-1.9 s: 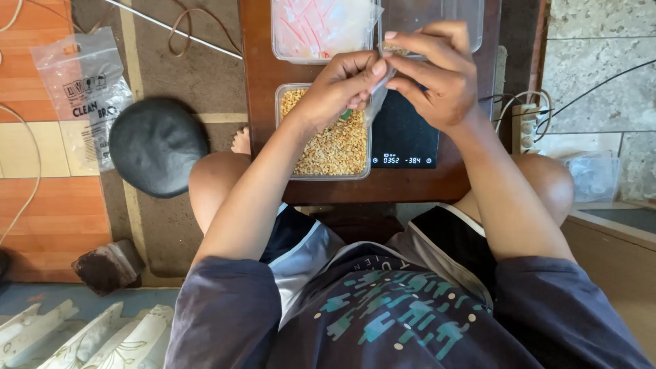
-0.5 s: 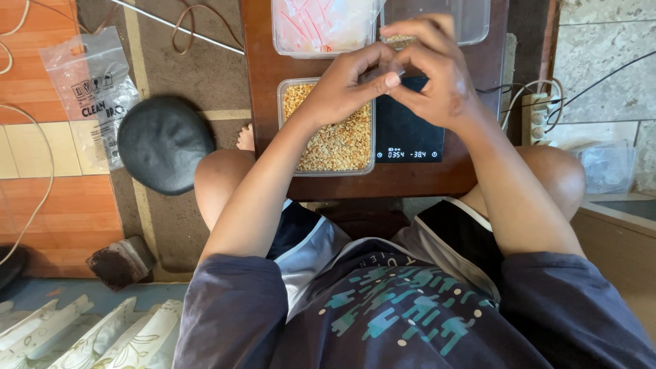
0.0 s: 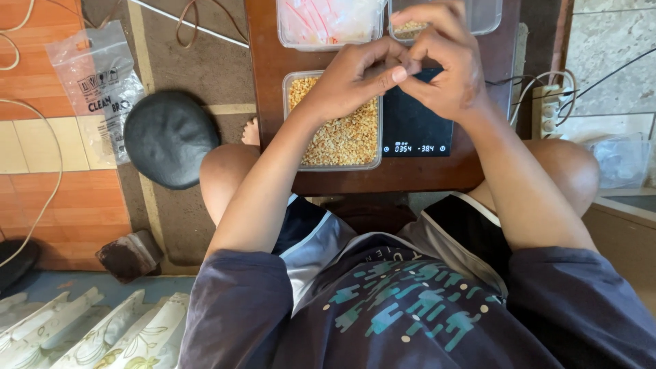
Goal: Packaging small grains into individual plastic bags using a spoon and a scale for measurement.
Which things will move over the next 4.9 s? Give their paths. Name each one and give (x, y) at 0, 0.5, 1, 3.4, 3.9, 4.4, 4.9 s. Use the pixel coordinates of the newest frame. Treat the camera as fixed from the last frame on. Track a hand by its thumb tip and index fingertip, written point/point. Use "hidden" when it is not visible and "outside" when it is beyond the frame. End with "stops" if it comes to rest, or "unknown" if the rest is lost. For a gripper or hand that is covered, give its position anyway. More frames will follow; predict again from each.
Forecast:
small clear plastic bag: (406, 64) (403, 61) (395, 65) hidden hidden (356, 51) (405, 63)
green plastic spoon: hidden hidden hidden (358, 89) (360, 91) (388, 79) (453, 64)
right hand: (391, 60)/(418, 71) (385, 64)/(397, 64) (371, 99)/(390, 91) (359, 67)/(362, 67) (365, 66)/(364, 73) (397, 48)/(396, 59) (481, 28)/(475, 34)

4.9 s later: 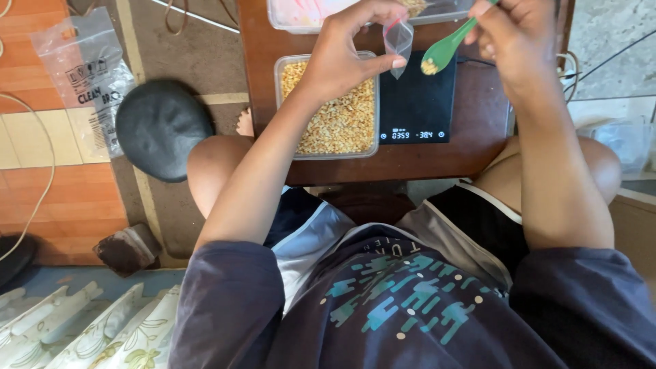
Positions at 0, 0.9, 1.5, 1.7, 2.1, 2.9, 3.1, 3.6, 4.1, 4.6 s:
small clear plastic bag: (398, 44) (403, 76) (400, 76) (400, 63) (398, 52) (395, 55) (396, 50) (394, 51) (397, 64) (399, 63)
green plastic spoon: (449, 45) (428, 49) (431, 60) (401, 91) (375, 103) (369, 103) (369, 102) (380, 101) (434, 40) (433, 40)
left hand: (404, 61)/(403, 16) (413, 95)/(412, 56) (413, 94)/(415, 59) (408, 79)/(409, 47) (402, 70)/(404, 39) (399, 67)/(400, 38) (401, 65)/(399, 37) (400, 69)/(400, 33) (407, 79)/(408, 46) (409, 83)/(409, 47)
right hand: (477, 7)/(472, 12) (457, 19)/(451, 24) (469, 43)/(459, 46) (430, 71)/(422, 75) (391, 96)/(385, 94) (383, 90)/(377, 91) (384, 88)/(377, 90) (401, 74)/(392, 81) (473, 10)/(459, 22) (474, 13)/(460, 22)

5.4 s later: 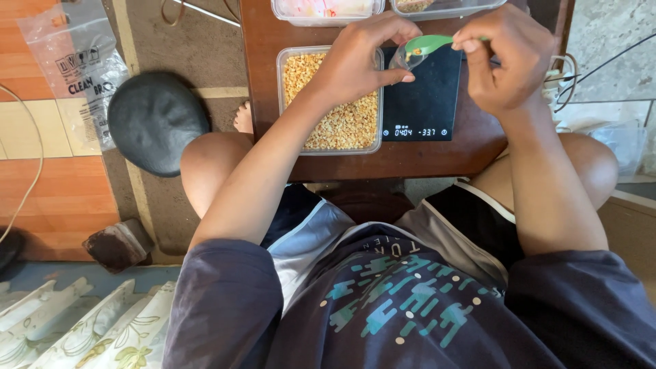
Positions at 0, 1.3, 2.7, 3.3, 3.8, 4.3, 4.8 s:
green plastic spoon: (435, 42) (372, 106) (376, 103) (382, 104) (434, 52) (446, 29) (439, 32)
left hand: (416, 78)/(419, 43) (410, 69)/(415, 34) (407, 66)/(410, 39) (409, 66)/(409, 38) (411, 71)/(416, 32) (416, 79)/(416, 40) (416, 78)/(417, 35)
right hand: (471, 35)/(458, 38) (385, 95)/(381, 97) (390, 87)/(382, 92) (400, 80)/(390, 87) (471, 16)/(461, 34) (492, 2)/(471, 40) (486, 9)/(466, 31)

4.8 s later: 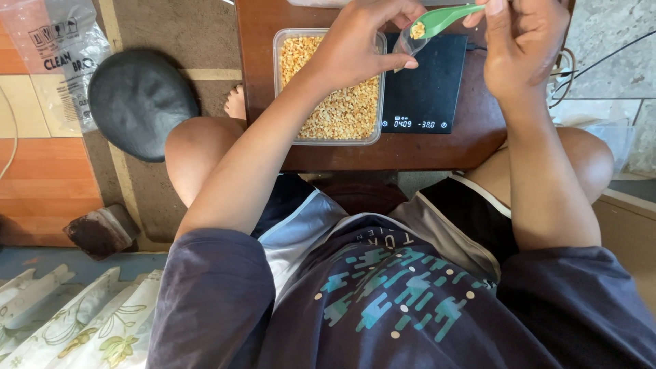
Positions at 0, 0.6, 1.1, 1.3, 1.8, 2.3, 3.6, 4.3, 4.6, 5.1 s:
green plastic spoon: (445, 17) (442, 22) (427, 58) (386, 87) (373, 91) (379, 90) (444, 14) (375, 96) (367, 99) (377, 95)
left hand: (418, 66)/(421, 19) (418, 67)/(419, 22) (413, 57)/(420, 14) (417, 58)/(420, 10) (415, 53)/(417, 14) (415, 51)/(415, 13) (417, 63)/(419, 15) (416, 57)/(419, 14) (414, 55)/(416, 18) (411, 46)/(417, 15)
right hand: outside/(472, 18) (496, 0)/(473, 17) (467, 32)/(454, 40) (410, 79)/(404, 80) (386, 83)/(382, 83) (401, 65)/(392, 71) (492, 3)/(474, 9) (391, 84)/(387, 84) (383, 84)/(377, 89) (400, 70)/(390, 77)

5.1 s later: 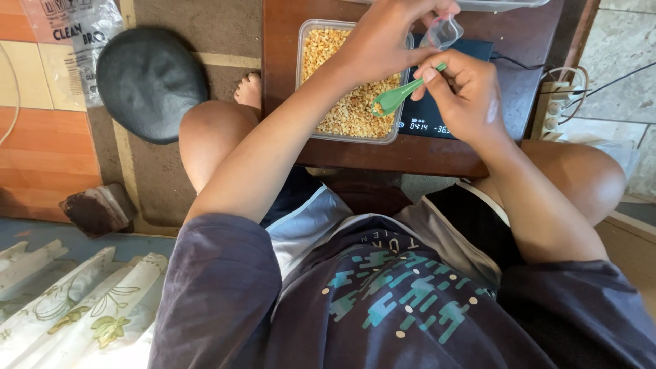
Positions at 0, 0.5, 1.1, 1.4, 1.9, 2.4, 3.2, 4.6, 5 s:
green plastic spoon: (400, 93) (459, 49) (488, 19) (487, 17) (487, 18) (478, 22) (396, 85) (451, 44) (480, 12)
left hand: (440, 46)/(452, 15) (434, 56)/(454, 20) (445, 66)/(455, 26) (446, 67)/(455, 25) (445, 67)/(458, 22) (445, 67)/(456, 23) (444, 54)/(457, 10) (439, 47)/(459, 15) (444, 59)/(454, 16)
right hand: (426, 70)/(416, 76) (504, 21)/(488, 31) (540, 2)/(521, 7) (535, 2)/(519, 6) (533, 10)/(511, 14) (528, 17)/(507, 19) (417, 77)/(410, 78) (497, 16)/(480, 27) outside/(506, 27)

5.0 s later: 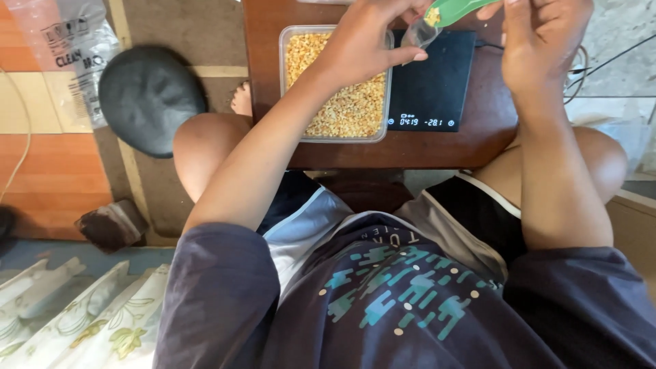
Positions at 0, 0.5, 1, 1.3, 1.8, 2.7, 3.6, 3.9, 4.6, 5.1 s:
green plastic spoon: (456, 7) (457, 10) (459, 12) (419, 64) (373, 103) (424, 54) (469, 8) (468, 6) (465, 13) (419, 62)
right hand: outside/(485, 19) outside/(484, 7) outside/(487, 6) (451, 39)/(442, 47) (387, 88)/(383, 92) (462, 23)/(449, 34) outside outside (502, 6)/(488, 2) (448, 41)/(436, 49)

